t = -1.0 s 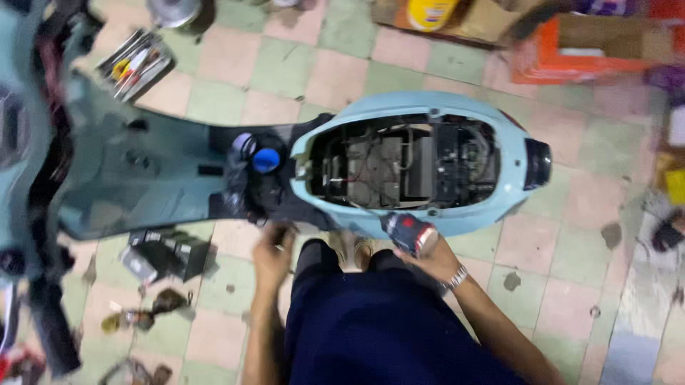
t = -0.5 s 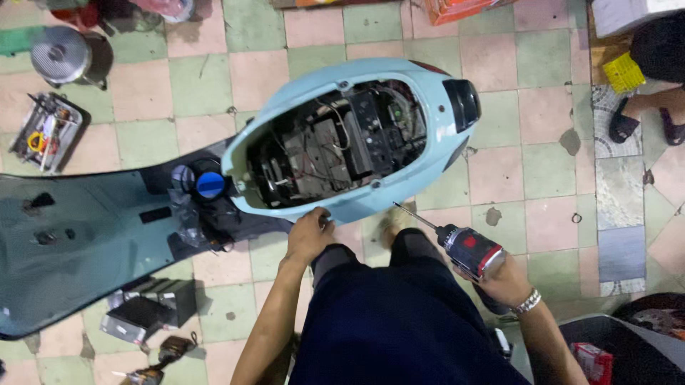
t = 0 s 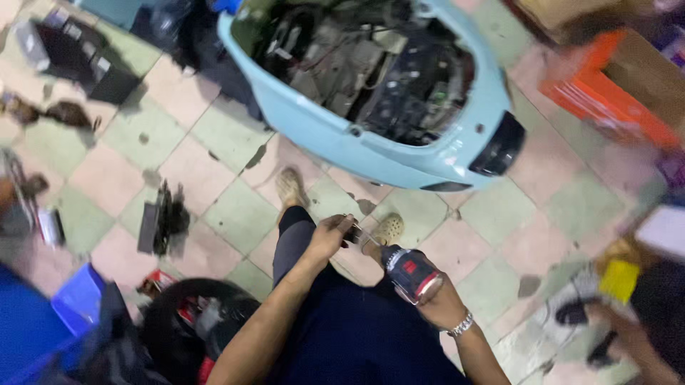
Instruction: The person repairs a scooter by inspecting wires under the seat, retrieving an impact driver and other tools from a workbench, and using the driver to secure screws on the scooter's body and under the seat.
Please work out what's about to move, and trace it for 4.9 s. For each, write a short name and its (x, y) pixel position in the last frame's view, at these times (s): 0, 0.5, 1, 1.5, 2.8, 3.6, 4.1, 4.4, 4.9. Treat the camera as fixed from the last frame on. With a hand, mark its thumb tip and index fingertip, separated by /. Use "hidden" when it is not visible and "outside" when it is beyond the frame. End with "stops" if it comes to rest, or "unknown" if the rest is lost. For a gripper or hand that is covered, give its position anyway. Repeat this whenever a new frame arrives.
black and red cordless driver: (411, 274) (320, 185) (345, 168) (341, 163) (335, 162) (337, 161) (337, 160) (339, 158) (346, 159)
left hand: (350, 215)/(355, 224) (286, 158)/(291, 155) (309, 135)/(309, 128) (296, 104)/(301, 101) (317, 105)/(315, 99) (319, 103)/(317, 99) (318, 100)/(318, 99) (317, 103)/(315, 100) (303, 107)/(308, 97)
right hand: (394, 288)/(400, 268) (327, 194)/(320, 175) (334, 178)/(336, 167) (331, 171)/(332, 159) (330, 168)/(329, 155) (332, 167)/(331, 154) (331, 164)/(332, 152) (335, 162)/(334, 151) (337, 163)/(336, 149)

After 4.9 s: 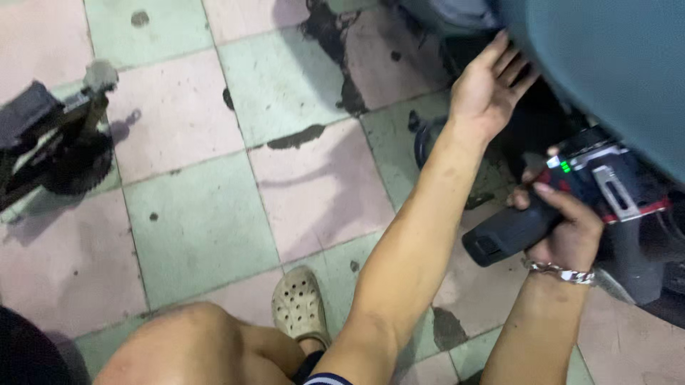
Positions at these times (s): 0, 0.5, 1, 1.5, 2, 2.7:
black and red cordless driver: (589, 187) (571, 240) (551, 304) outside outside outside
left hand: (498, 39)/(517, 30) (421, 60)/(426, 55) outside outside outside outside
right hand: (548, 188)/(553, 154) (544, 246)/(534, 205) (540, 328)/(530, 304) outside outside outside

